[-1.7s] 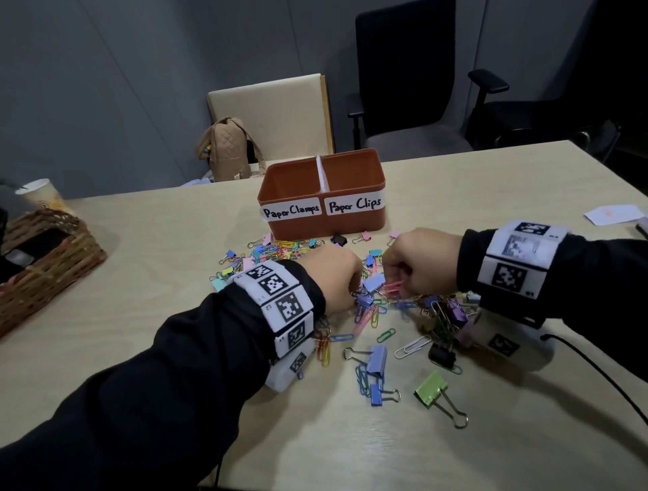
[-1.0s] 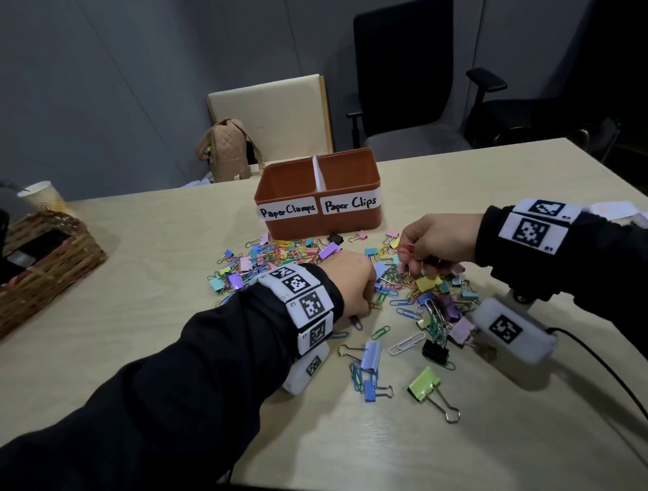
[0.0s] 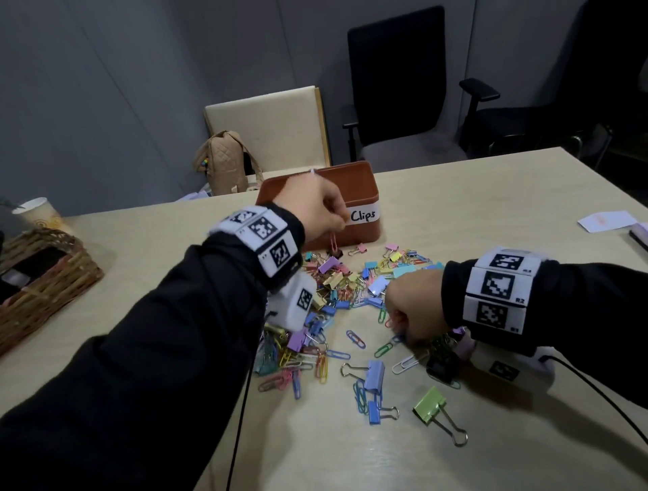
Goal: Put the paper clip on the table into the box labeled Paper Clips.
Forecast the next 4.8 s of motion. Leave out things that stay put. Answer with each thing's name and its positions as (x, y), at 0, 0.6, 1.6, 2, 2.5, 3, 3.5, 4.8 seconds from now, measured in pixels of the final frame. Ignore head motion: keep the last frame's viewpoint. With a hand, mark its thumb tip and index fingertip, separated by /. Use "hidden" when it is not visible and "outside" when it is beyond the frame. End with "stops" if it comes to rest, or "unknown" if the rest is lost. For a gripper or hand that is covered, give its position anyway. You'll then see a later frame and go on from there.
left hand: (343, 224)/(346, 220) (342, 213)/(343, 203) (332, 328)/(343, 325) (320, 362)/(327, 348) (339, 354)/(336, 345) (341, 341)/(340, 334) (343, 349)/(333, 343) (285, 372)/(280, 370)
right hand: (405, 333)/(412, 326) (395, 311)/(406, 306) (352, 223)/(346, 204) (411, 358)/(405, 355) (406, 351)/(408, 357) (370, 328)/(374, 323) (376, 344)/(386, 339) (348, 341)/(360, 341)

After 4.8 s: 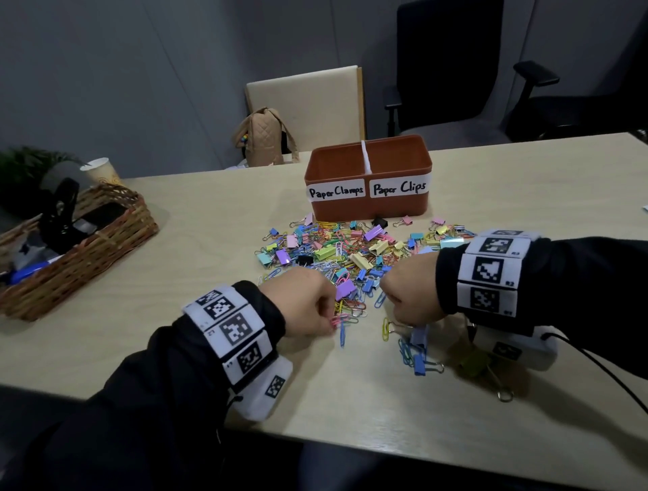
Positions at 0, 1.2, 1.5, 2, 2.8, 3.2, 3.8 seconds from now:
purple binder clip: hidden hidden hidden hidden (375, 218) (386, 187) hidden
left hand: (333, 323)/(329, 320) (337, 313)/(331, 307) (317, 280)/(311, 285) (303, 271)/(293, 264) (326, 302)/(308, 294) (317, 297)/(312, 288) (319, 265)/(309, 275)
right hand: (395, 301)/(407, 301) (355, 308)/(345, 287) (361, 279)/(348, 270) (359, 300)/(354, 293) (370, 199)/(378, 204) (393, 157)/(402, 160) (403, 209)/(404, 212)

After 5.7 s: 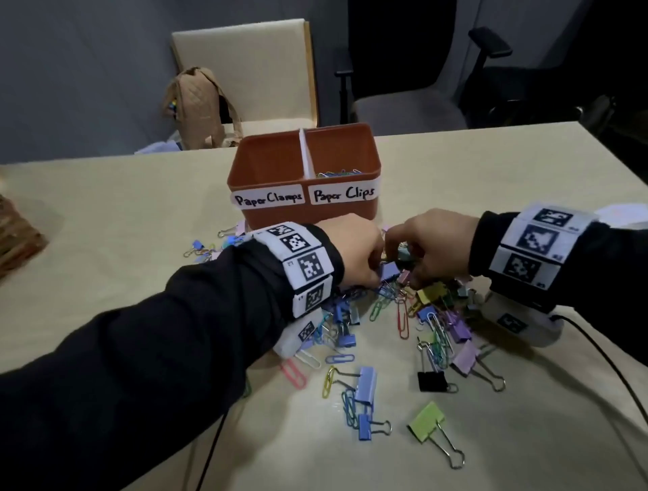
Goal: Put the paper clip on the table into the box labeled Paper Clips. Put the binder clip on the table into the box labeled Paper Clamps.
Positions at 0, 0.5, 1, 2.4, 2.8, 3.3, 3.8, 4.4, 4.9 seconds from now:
bunch of yellow and orange paper clips: hidden hidden hidden hidden hidden (318, 246) (308, 276) (296, 274) (279, 281)
left hand: (384, 278)/(375, 269) (345, 237)/(344, 235) (254, 256)/(276, 236) (199, 361)/(204, 365) (183, 342)/(200, 337) (193, 280)/(211, 272) (253, 273)/(258, 268) (246, 290)/(242, 285) (233, 289)/(231, 295)
right hand: (403, 281)/(387, 256) (421, 231)/(409, 215) (401, 271)/(393, 234) (283, 349)/(281, 341) (285, 314)/(285, 320) (337, 264)/(335, 253) (324, 288)/(321, 272) (312, 292)/(288, 263) (283, 281)/(274, 273)

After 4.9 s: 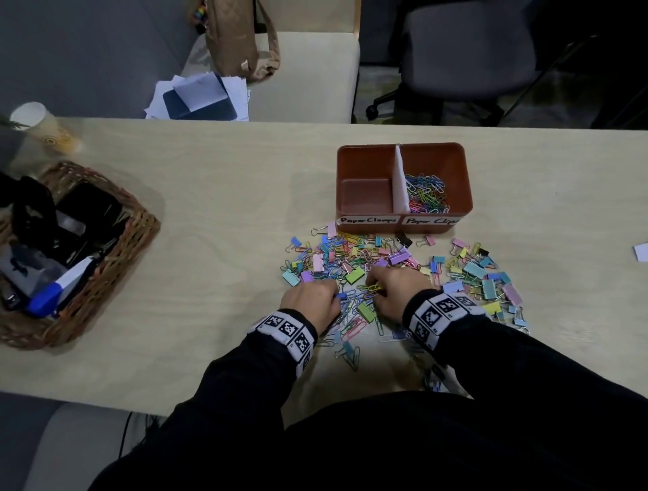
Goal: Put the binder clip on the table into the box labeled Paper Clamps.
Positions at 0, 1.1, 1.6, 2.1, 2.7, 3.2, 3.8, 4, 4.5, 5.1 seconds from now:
bunch of yellow and orange paper clips: (374, 288) (405, 281) (413, 274) (435, 279) (433, 288) (467, 190) hidden hidden hidden hidden
left hand: (339, 292)/(333, 291) (345, 297)/(342, 294) (343, 288)/(339, 296) (340, 270)/(343, 283) (373, 264)/(376, 275) (421, 169)/(424, 176) (354, 272)/(364, 274) (346, 314)/(351, 290) (348, 308)/(356, 297) (349, 301)/(352, 300)
right hand: (378, 290)/(368, 279) (406, 284)/(393, 278) (414, 269)/(404, 266) (433, 281)/(422, 276) (415, 259)/(413, 278) (486, 156)/(451, 175) (399, 278)/(394, 276) (378, 308)/(364, 282) (377, 316)/(371, 304) (378, 300)/(380, 304)

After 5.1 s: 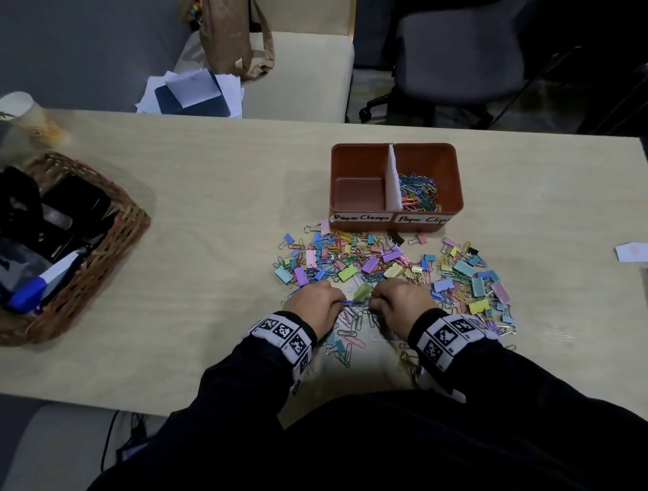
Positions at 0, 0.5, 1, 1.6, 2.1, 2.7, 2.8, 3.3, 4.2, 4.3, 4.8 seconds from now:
bunch of blue paper clips: hidden hidden hidden hidden (409, 298) (459, 187) (463, 180) hidden hidden hidden hidden
small bunch of colored paper clips: hidden hidden hidden hidden (371, 270) (422, 174) (422, 176) hidden hidden hidden hidden
left hand: (342, 298)/(344, 297) (351, 314)/(350, 288) (357, 320)/(361, 295) (358, 310)/(354, 308) (378, 275)/(375, 275) (424, 181)/(423, 182) (423, 182)/(423, 185) (433, 190)/(430, 187) (396, 274)/(400, 255) (390, 269)/(393, 250) (349, 265)/(354, 243)
right hand: (371, 297)/(372, 301) (388, 271)/(383, 279) (382, 314)/(374, 298) (383, 318)/(378, 310) (406, 283)/(406, 280) (453, 182)/(455, 176) (451, 179)/(449, 174) (454, 177)/(444, 174) (395, 309)/(406, 288) (397, 308)/(404, 288) (432, 277)/(431, 263)

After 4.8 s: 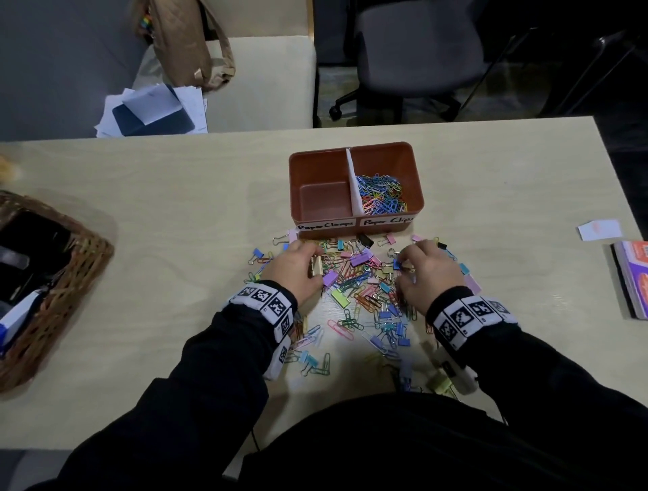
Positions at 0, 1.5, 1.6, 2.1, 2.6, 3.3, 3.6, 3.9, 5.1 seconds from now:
left hand: (320, 274)/(323, 251) (345, 293)/(344, 279) (344, 295)/(344, 275) (318, 290)/(331, 277) (332, 273)/(332, 274) (366, 213)/(376, 217) (367, 189)/(375, 173) (345, 251)/(355, 247) (319, 300)/(339, 282)
right hand: (402, 277)/(401, 263) (366, 302)/(360, 291) (366, 305)/(357, 285) (362, 300)/(360, 293) (364, 293)/(365, 291) (402, 205)/(398, 206) (400, 193)/(400, 177) (388, 232)/(381, 228) (374, 297)/(345, 272)

